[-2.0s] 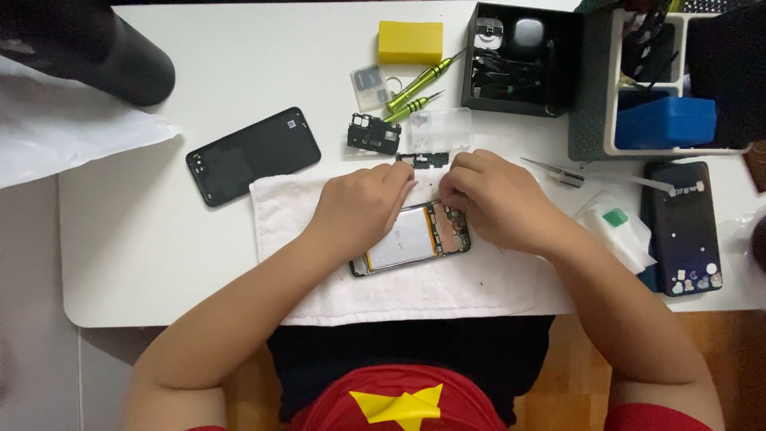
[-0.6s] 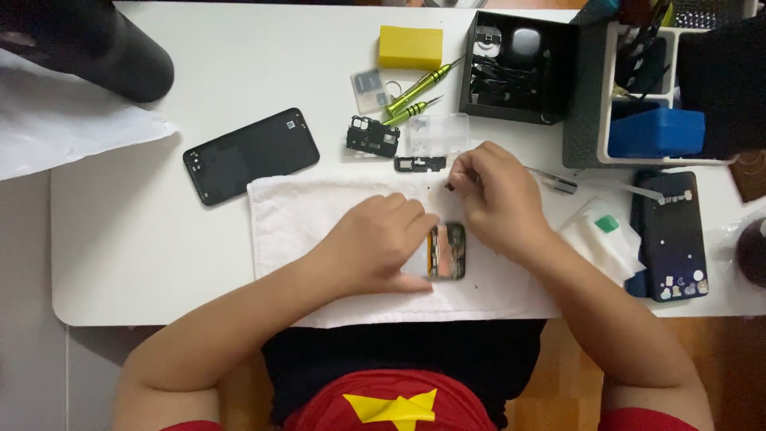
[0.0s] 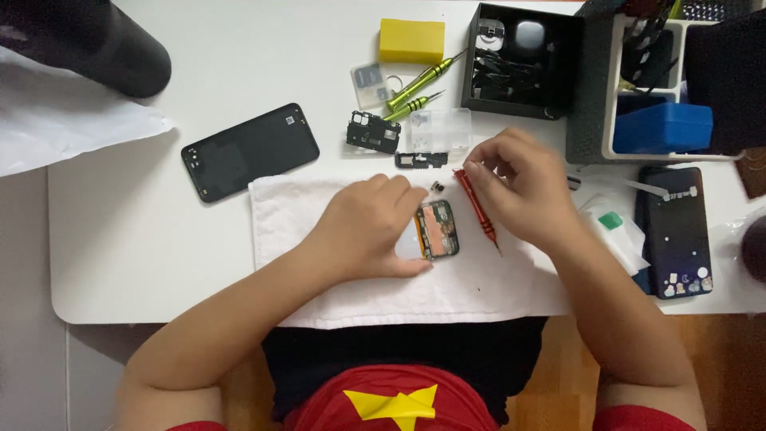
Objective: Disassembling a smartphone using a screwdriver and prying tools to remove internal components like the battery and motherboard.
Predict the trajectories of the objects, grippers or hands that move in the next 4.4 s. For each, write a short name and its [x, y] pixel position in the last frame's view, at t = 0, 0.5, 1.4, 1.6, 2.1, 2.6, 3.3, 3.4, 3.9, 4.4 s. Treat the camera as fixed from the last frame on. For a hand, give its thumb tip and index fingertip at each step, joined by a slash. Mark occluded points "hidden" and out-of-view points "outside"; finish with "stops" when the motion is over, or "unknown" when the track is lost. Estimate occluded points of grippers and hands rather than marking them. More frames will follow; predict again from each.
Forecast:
left hand: [427, 263]/[421, 194] [418, 244]/[393, 187] [420, 242]/[388, 184] [420, 242]/[390, 185] [420, 240]/[389, 186] [418, 242]/[388, 194] stops
right hand: [469, 166]/[471, 167] [475, 195]/[468, 185] [465, 207]/[453, 194] [451, 212]/[442, 198] [439, 200]/[437, 198] [440, 200]/[441, 201] [440, 199]/[439, 200] [439, 198]/[439, 198] [440, 205]/[441, 202] [445, 210]/[442, 200]

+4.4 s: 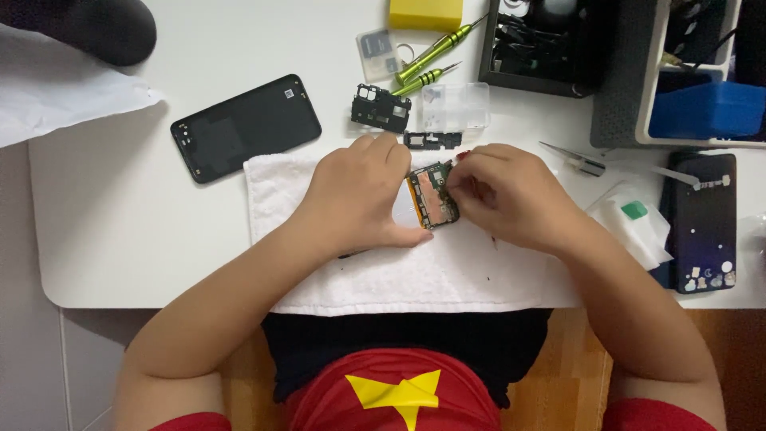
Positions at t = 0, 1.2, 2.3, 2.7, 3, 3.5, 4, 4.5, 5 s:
right hand: [457, 195]/[454, 185] [480, 181]/[474, 165] [434, 214]/[431, 210] [431, 213]/[429, 209] [433, 215]/[432, 214] [440, 213]/[433, 216] [446, 214]/[418, 217] [447, 215]/[422, 220] [458, 196]/[442, 203]

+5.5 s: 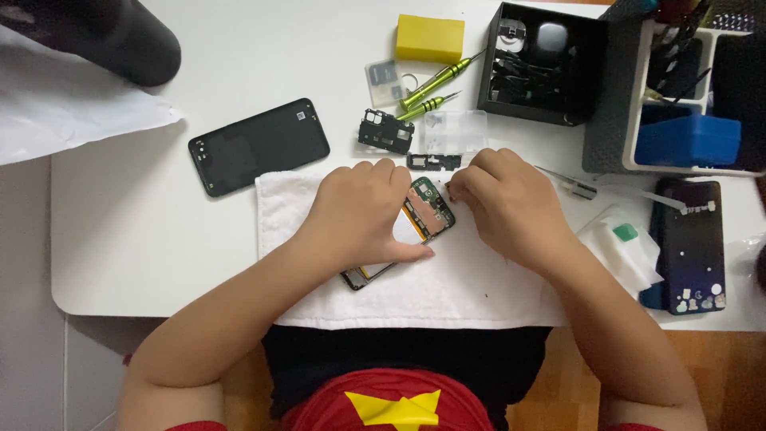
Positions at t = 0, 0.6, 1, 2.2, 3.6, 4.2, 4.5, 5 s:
opened smartphone with exposed battery: [393, 233] [392, 233] [393, 233] [394, 234] [394, 242] [396, 241] [421, 209] [438, 200]
red screwdriver: [485, 212] [495, 214] [498, 215] [474, 195] [480, 217] [492, 242] stops
left hand: [429, 249]/[392, 198] [428, 244]/[394, 199] [428, 243]/[395, 199] [421, 260]/[391, 197] [410, 270]/[380, 212] [410, 200]/[414, 220] [408, 146]/[430, 171] [428, 243]/[453, 189]
right hand: [461, 185]/[459, 189] [493, 192]/[492, 166] [500, 200]/[495, 162] [490, 176]/[491, 169] [487, 201]/[478, 183] [491, 205]/[486, 187] [465, 209]/[454, 174] [475, 192]/[472, 169]

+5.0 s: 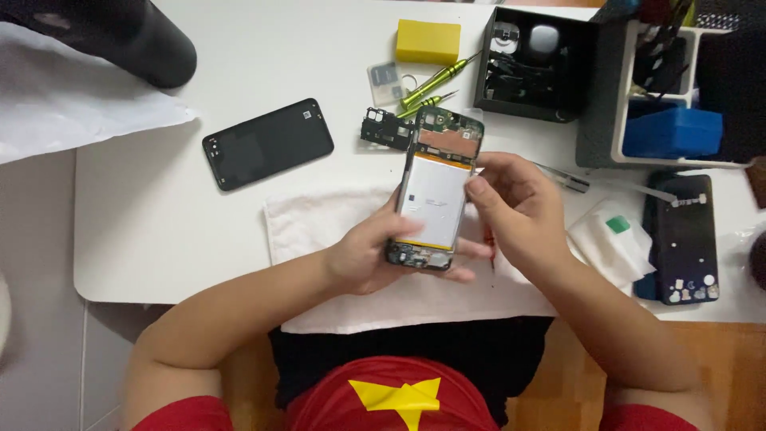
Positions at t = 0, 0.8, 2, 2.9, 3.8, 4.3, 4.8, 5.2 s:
opened smartphone with exposed battery: [436, 190] [461, 239] [395, 301] [396, 286] [324, 245] [336, 221] [412, 280] [369, 245]
left hand: [426, 229]/[449, 180] [463, 281]/[470, 223] [391, 251]/[412, 223] [411, 370]/[445, 282] [266, 265]/[332, 161] [259, 191]/[335, 144] [435, 353]/[441, 238] [288, 226]/[413, 205]
right hand: [471, 183]/[468, 162] [520, 236]/[445, 186] [399, 249]/[392, 230] [452, 227]/[389, 211] [425, 242]/[381, 203] [409, 248]/[395, 229] [435, 223]/[402, 227] [408, 262]/[431, 225]

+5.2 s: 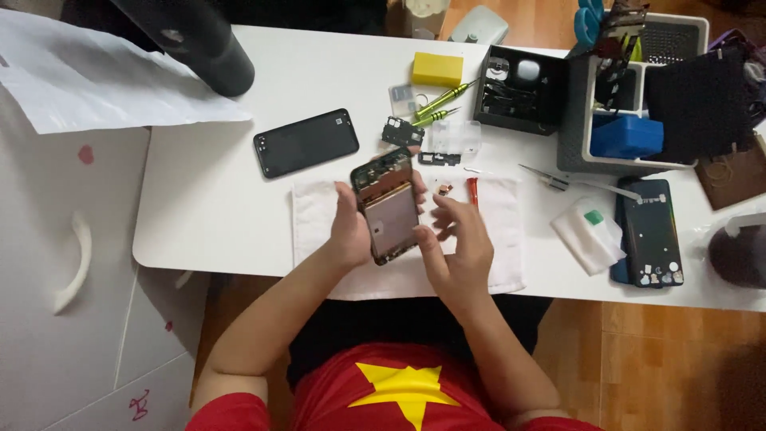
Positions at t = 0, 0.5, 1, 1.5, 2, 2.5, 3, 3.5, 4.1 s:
opened smartphone with exposed battery: [388, 207] [411, 219] [412, 220] [413, 220] [410, 219] [363, 203] [377, 192] stops
red screwdriver: [475, 214] [475, 214] [475, 214] [475, 214] [475, 214] [475, 214] [479, 214] [498, 185] [496, 184]
left hand: [328, 184]/[423, 180] [379, 205]/[447, 173] [385, 207]/[451, 176] [391, 212]/[451, 177] [388, 210]/[445, 173] [309, 161]/[382, 148] [338, 144]/[404, 157] [344, 144]/[408, 150] [341, 142]/[405, 147]
right hand: [418, 224]/[436, 195] [428, 207]/[422, 210] [428, 208]/[428, 214] [422, 206]/[423, 213] [421, 204]/[421, 216] [477, 188]/[477, 187] [470, 202]/[484, 181] [500, 176]/[510, 175] [509, 176]/[515, 174]

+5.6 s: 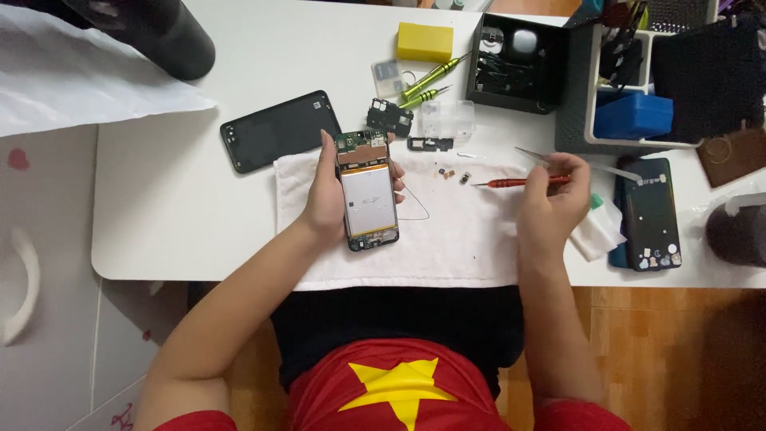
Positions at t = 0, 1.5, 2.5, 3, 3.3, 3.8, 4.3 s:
opened smartphone with exposed battery: [367, 190] [373, 195] [425, 227] [428, 227] [425, 218] [386, 219] [392, 210]
red screwdriver: [522, 182] [484, 199] [491, 210] stops
left hand: [324, 136]/[396, 138] [334, 144]/[398, 142] [468, 262]/[477, 198] [465, 252]/[472, 197] [451, 243]/[454, 179] [366, 168]/[407, 136] [356, 169]/[402, 122]
right hand: [541, 171]/[553, 158] [490, 214]/[495, 216] [476, 211]/[441, 174] [458, 193]/[419, 155] [442, 199]/[406, 165] [413, 230]/[437, 181] [392, 243]/[414, 199]

